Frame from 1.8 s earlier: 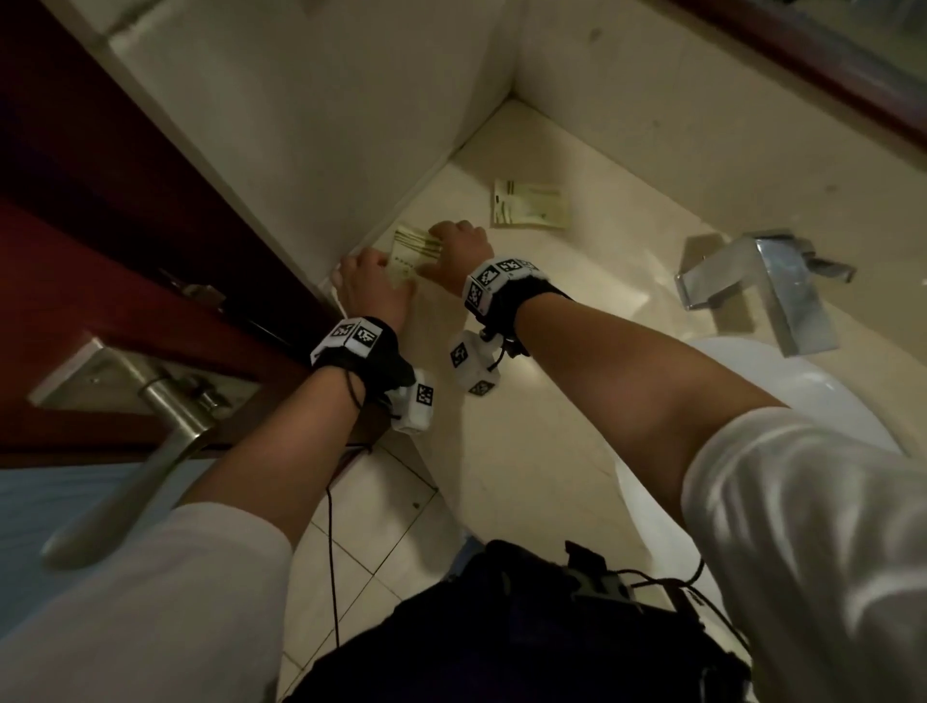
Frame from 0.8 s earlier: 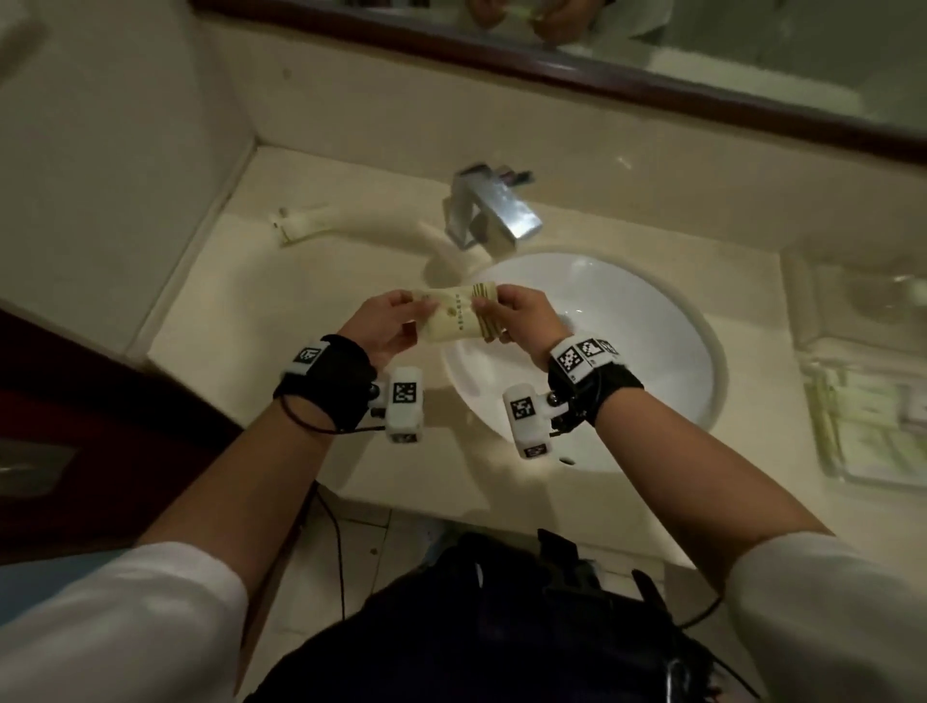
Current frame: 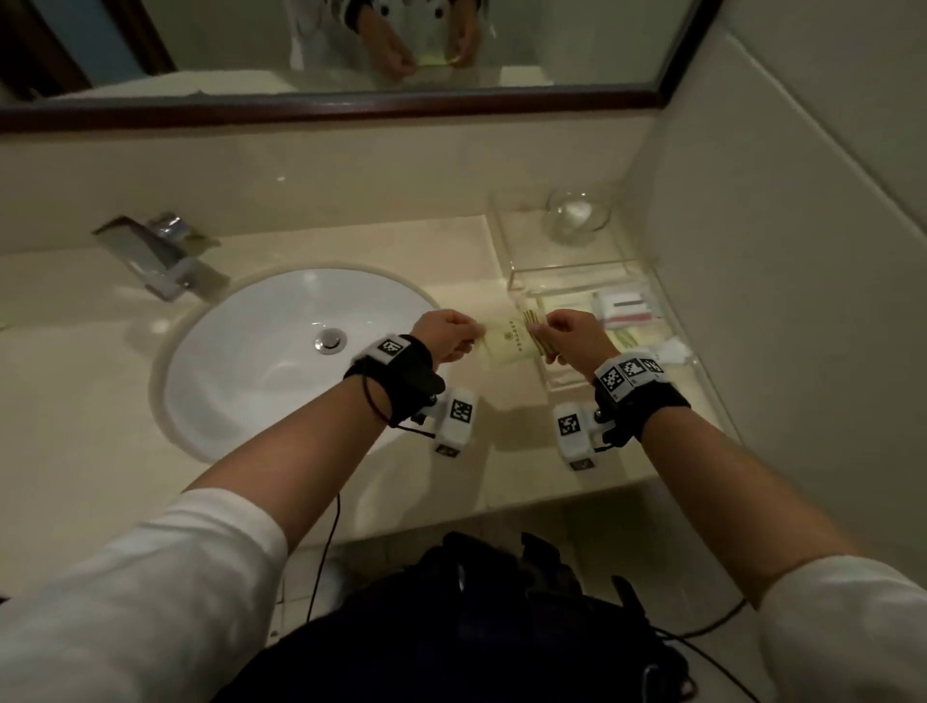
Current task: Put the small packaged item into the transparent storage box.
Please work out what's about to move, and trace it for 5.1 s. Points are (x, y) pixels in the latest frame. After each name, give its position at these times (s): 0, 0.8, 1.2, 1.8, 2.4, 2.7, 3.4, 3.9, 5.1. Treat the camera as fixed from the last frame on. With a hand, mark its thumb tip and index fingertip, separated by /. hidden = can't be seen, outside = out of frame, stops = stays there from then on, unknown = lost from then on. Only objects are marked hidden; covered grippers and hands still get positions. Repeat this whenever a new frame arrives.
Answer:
pale yellow striped sachet: (511, 338) (666, 328) (658, 338) stops
left hand: (485, 331)/(477, 332) (629, 331)/(620, 329) (618, 350)/(614, 336) (620, 352)/(618, 335) (620, 357)/(623, 341) (624, 327)/(614, 320) (446, 286)/(456, 279) (105, 337)/(106, 335) outside
right hand: (532, 325)/(536, 339) (673, 329)/(665, 330) (658, 343)/(668, 336) (660, 350)/(659, 335) (664, 359)/(662, 335) (651, 337)/(647, 315) (479, 294)/(466, 285) (164, 332)/(150, 338) outside/(8, 314)

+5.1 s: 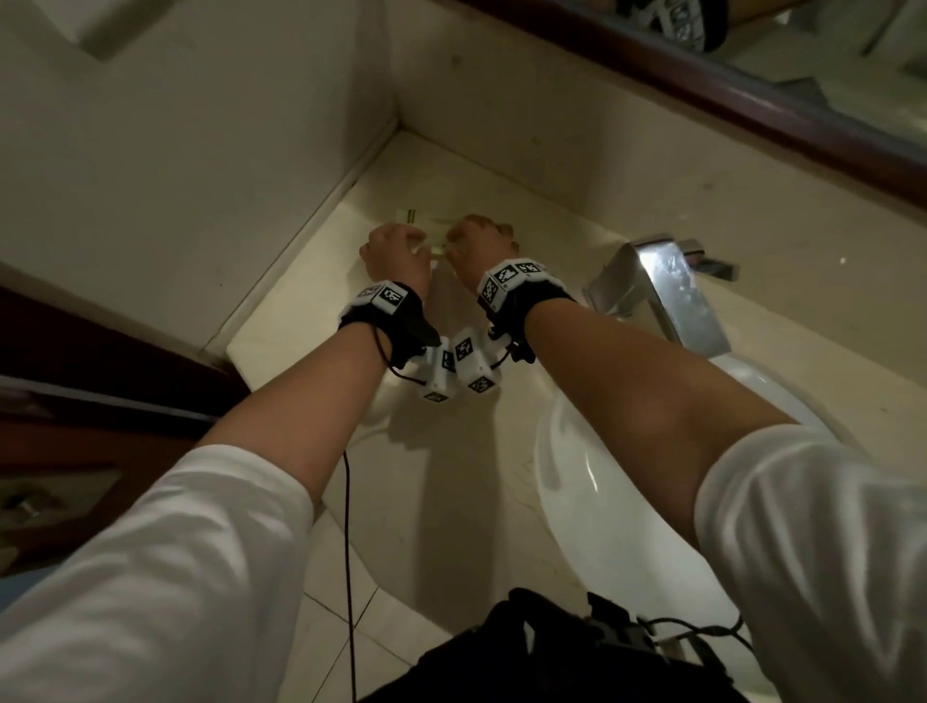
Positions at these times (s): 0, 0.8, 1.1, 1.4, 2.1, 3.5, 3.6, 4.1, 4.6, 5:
pale yellow striped sachet: (436, 232) (458, 273) (500, 336) (601, 422) outside outside outside outside outside outside
left hand: (422, 247)/(420, 239) (422, 274)/(424, 265) (474, 318)/(472, 305) (567, 403)/(577, 405) outside outside outside outside outside outside
right hand: (452, 248)/(453, 239) (458, 283)/(474, 267) (507, 352)/(508, 339) (614, 433)/(618, 419) outside outside outside outside outside outside

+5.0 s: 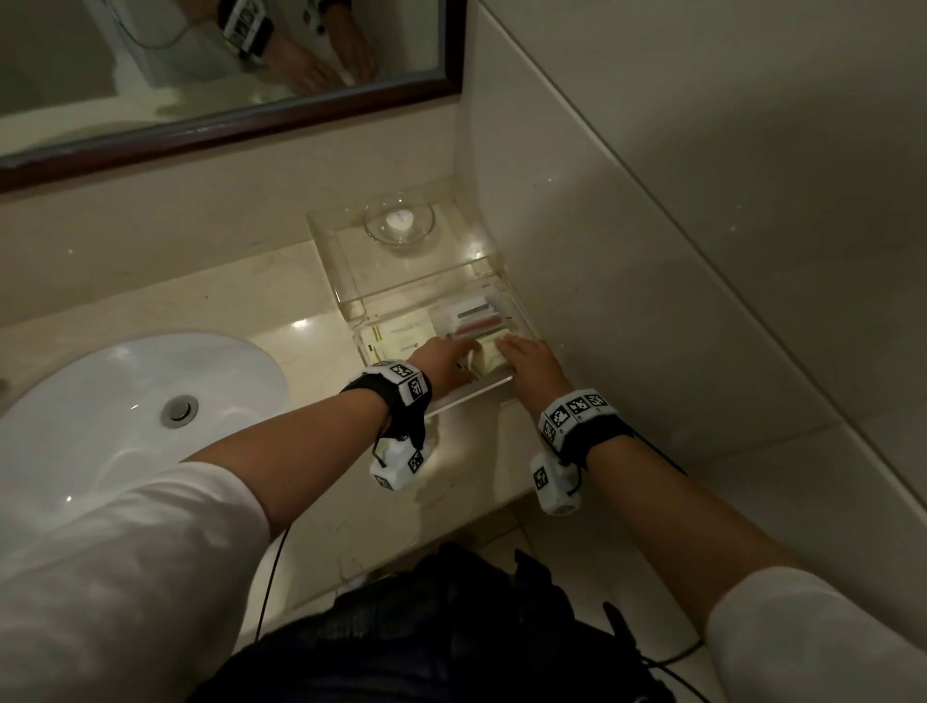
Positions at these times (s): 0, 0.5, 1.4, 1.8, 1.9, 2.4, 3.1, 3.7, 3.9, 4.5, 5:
pale yellow striped sachet: (490, 354) (495, 347) (507, 346) (497, 348) (495, 348) (486, 348) (484, 354) stops
left hand: (469, 372)/(476, 343) (472, 362)/(482, 332) (484, 376)/(494, 355) (482, 372)/(491, 337) (478, 371)/(485, 347) (440, 342)/(448, 335) (397, 372)/(398, 357) (423, 399)/(427, 370) (423, 406)/(428, 378) (422, 413)/(434, 386) (421, 408)/(435, 382)
right hand: (515, 365)/(497, 335) (522, 359)/(508, 341) (526, 365)/(520, 363) (509, 368)/(501, 343) (509, 366)/(501, 343) (514, 362)/(512, 342) (479, 369)/(468, 343) (497, 375)/(473, 349) stops

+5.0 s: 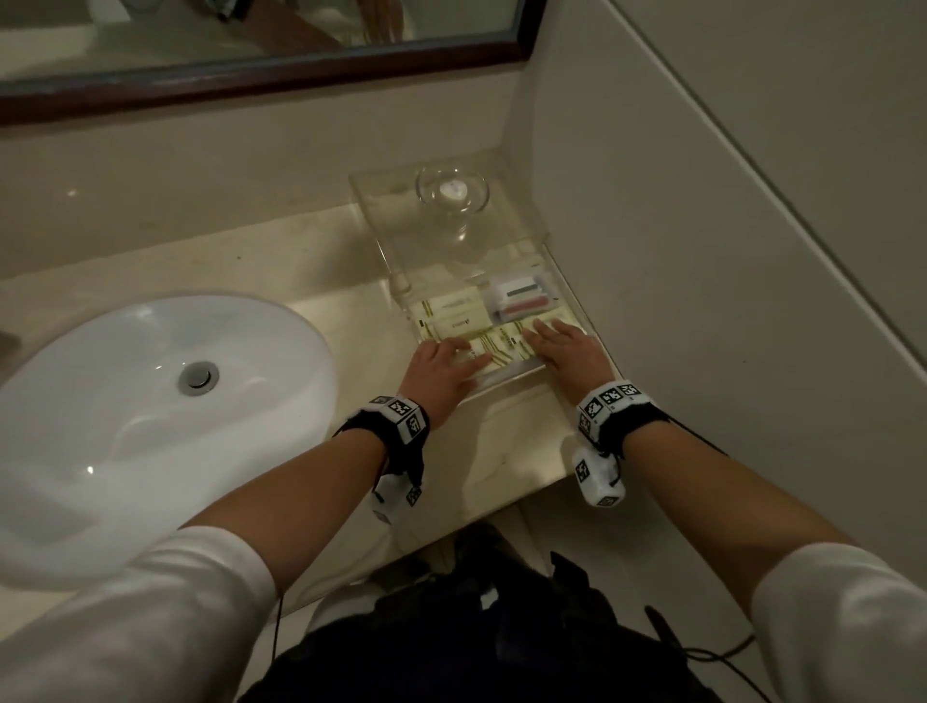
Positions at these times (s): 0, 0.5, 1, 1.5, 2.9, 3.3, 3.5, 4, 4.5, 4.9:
pale yellow striped sachet: (537, 335) (537, 335) (537, 335) (537, 335) (540, 333) (542, 329) (545, 328) (557, 325) (565, 320) (565, 320)
left hand: (472, 385)/(486, 360) (470, 389)/(485, 359) (477, 382)/(466, 348) (458, 339)/(464, 308) (444, 347)/(462, 324) (437, 346)/(456, 327) (445, 348)/(461, 331) (479, 376)/(481, 354) (472, 345)/(468, 334) (388, 336)/(383, 346)
right hand: (547, 352)/(525, 329) (556, 365)/(531, 346) (549, 355)/(530, 333) (529, 317)/(518, 289) (558, 341)/(542, 320) (549, 338)/(538, 319) (557, 349)/(545, 330) (572, 339)/(570, 332) (577, 344)/(583, 355) (577, 358)/(579, 372)

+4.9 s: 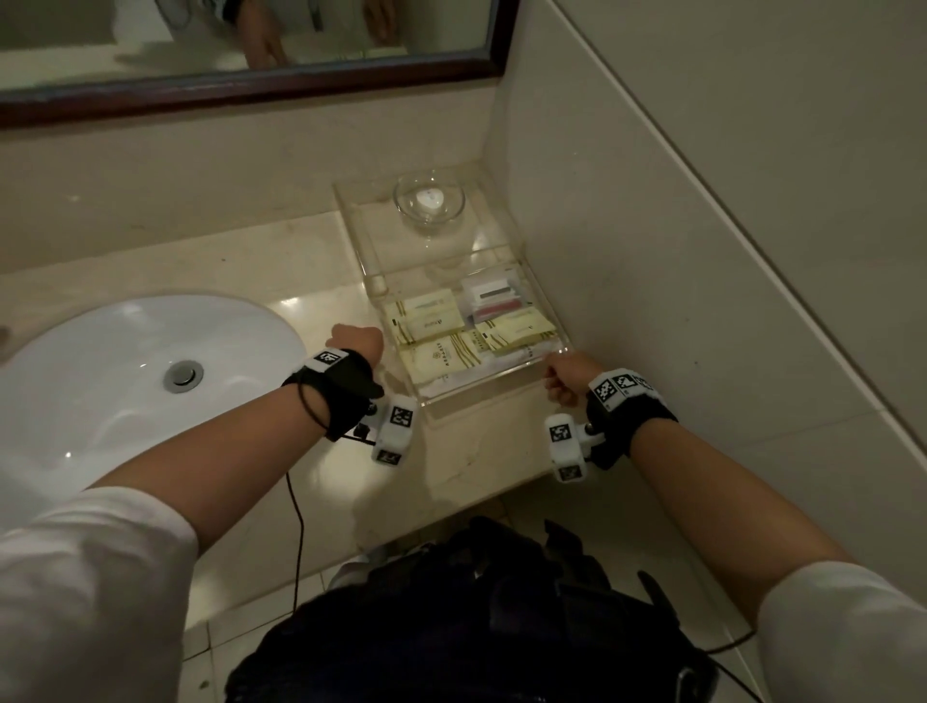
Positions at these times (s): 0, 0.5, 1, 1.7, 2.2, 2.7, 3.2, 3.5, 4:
transparent storage box drawer: (472, 335) (472, 332) (472, 331) (468, 315) (463, 310) (463, 300) (453, 281) (449, 271) (441, 251)
left hand: (361, 337)/(358, 346) (398, 359)/(400, 362) (406, 364)/(396, 357) (397, 338)/(393, 334) (391, 331)/(388, 326) (388, 324)/(390, 324) (378, 307)/(389, 310) (393, 316)/(392, 317) (384, 299)/(387, 294)
right hand: (547, 362)/(547, 376) (540, 359)/(532, 363) (537, 359)/(531, 357) (540, 349)/(533, 345) (532, 349)/(521, 340) (533, 339)/(521, 336) (527, 319)/(518, 315) (521, 307)/(509, 303) (493, 255)/(495, 273)

